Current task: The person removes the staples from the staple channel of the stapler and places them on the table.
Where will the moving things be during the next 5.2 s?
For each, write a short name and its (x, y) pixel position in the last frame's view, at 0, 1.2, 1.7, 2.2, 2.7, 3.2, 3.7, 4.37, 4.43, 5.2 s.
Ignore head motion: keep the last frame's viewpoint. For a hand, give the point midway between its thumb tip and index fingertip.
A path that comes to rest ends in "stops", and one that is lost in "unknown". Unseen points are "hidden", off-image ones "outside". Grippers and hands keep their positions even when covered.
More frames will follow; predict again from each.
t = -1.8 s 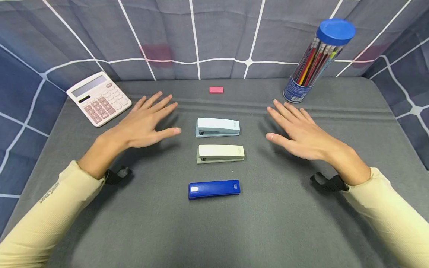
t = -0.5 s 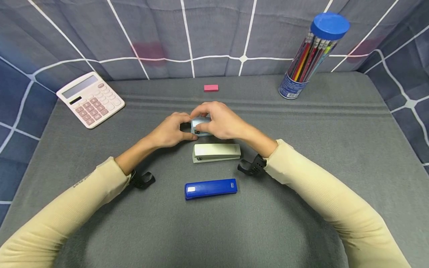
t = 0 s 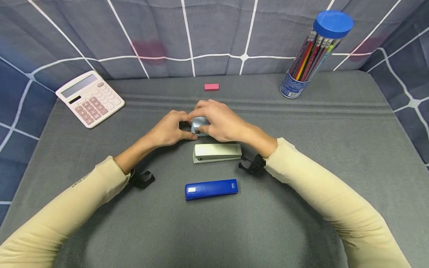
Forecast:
light blue stapler: (200, 125) (229, 126) (232, 125) (219, 127) (212, 130) (211, 129) (205, 129) stops
right hand: (191, 125) (255, 110) (264, 115) (220, 123) (206, 133) (205, 132) (205, 132) (207, 132) (207, 132) (198, 126)

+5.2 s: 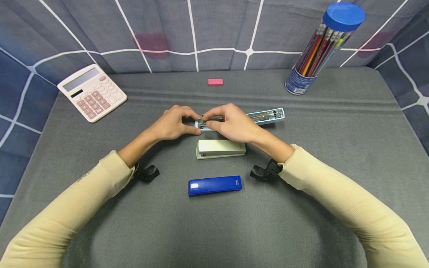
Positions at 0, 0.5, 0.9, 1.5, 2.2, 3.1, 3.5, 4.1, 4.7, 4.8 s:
light blue stapler: (206, 126) (210, 122) (206, 122) (206, 124) (218, 125) (235, 123) stops
silver strip of staples: (202, 121) (203, 121) (202, 121) (202, 120) (207, 108) (258, 109) (290, 111) (309, 121) (310, 125) (310, 125)
right hand: (202, 121) (201, 118) (197, 121) (196, 121) (202, 110) (257, 106) (290, 107) (307, 118) (309, 121) (309, 122)

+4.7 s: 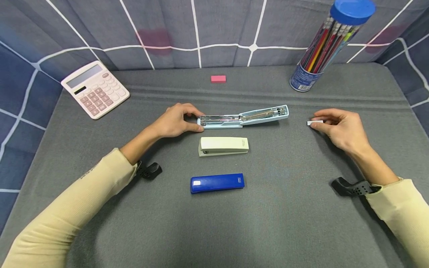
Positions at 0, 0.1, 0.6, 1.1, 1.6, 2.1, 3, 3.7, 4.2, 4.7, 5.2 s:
left hand: (201, 123) (202, 123) (202, 123) (202, 123) (202, 122) (201, 123) (201, 122) (198, 127) (198, 154) stops
right hand: (314, 119) (314, 120) (314, 120) (315, 122) (316, 122) (318, 118) (242, 147) (239, 144) (239, 145) (236, 145) (210, 147)

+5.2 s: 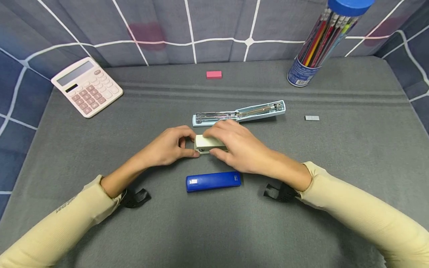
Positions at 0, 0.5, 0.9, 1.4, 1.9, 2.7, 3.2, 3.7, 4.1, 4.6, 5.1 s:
pale green stapler: (211, 144) (206, 144) (223, 143) (239, 143) (241, 143) (240, 143) (229, 145) (221, 147) (225, 146) stops
right hand: (205, 145) (202, 141) (220, 135) (273, 133) (276, 138) (249, 142) (221, 151) (211, 153) (211, 150) (210, 149) (207, 147)

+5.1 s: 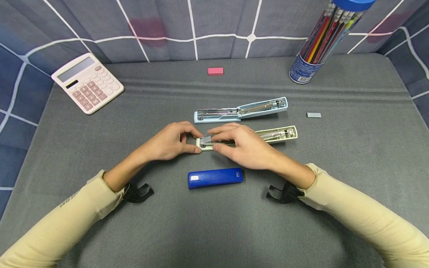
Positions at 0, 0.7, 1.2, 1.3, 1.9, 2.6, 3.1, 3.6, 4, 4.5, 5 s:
pale green stapler: (227, 142) (223, 139) (219, 139) (219, 139) (219, 139) (217, 140) (217, 144) (220, 144) (226, 144) (243, 141) (243, 140)
silver strip of staples: (206, 140) (205, 140) (203, 140) (203, 140) (205, 139) (208, 140) (214, 139) (222, 139) (231, 137) (264, 141) (297, 138)
right hand: (209, 143) (204, 139) (200, 140) (199, 141) (201, 141) (203, 141) (210, 139) (218, 140) (224, 140) (256, 144) (292, 142)

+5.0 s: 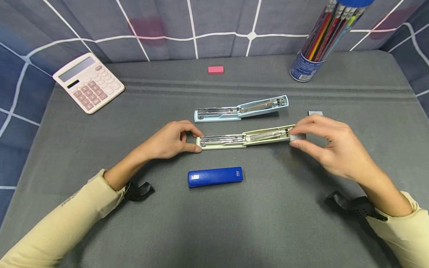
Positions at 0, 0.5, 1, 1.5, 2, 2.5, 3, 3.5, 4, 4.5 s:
silver strip of staples: (298, 137) (328, 135) (325, 138) (323, 134) stops
right hand: (292, 141) (322, 137) (319, 138) (318, 134) (318, 132) (318, 132) (319, 130) (278, 158) (231, 175) (229, 177)

